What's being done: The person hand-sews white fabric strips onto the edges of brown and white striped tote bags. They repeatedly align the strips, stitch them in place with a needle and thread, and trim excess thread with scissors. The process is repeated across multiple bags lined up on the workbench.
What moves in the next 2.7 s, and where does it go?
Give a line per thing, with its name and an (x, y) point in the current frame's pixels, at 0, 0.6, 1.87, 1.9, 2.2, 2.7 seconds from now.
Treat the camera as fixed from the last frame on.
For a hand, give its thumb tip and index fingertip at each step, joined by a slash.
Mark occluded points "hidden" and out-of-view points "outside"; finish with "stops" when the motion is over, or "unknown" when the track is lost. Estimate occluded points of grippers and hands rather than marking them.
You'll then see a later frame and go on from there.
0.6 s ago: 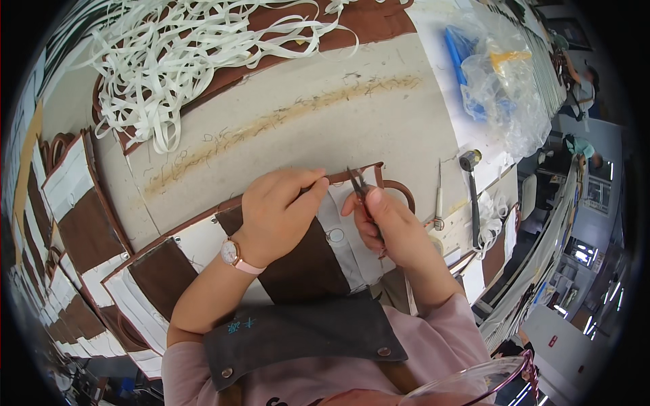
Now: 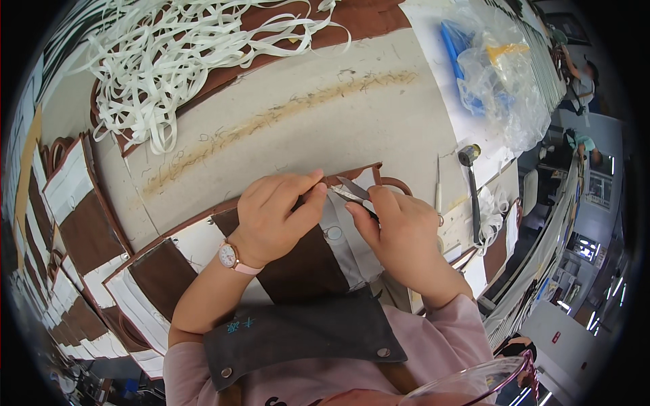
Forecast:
small thread snips: (356, 197) (351, 194) (349, 187) (349, 187) (353, 191) (346, 182)
left hand: (314, 191)/(319, 191) (313, 192)/(319, 190) (309, 189)/(311, 191) (310, 190)/(312, 191) (310, 190)/(313, 188) (307, 182)/(314, 175)
right hand: (346, 208)/(374, 208) (344, 207)/(372, 213) (352, 198)/(377, 192) (352, 199)/(377, 192) (355, 203)/(378, 195) (349, 193)/(373, 189)

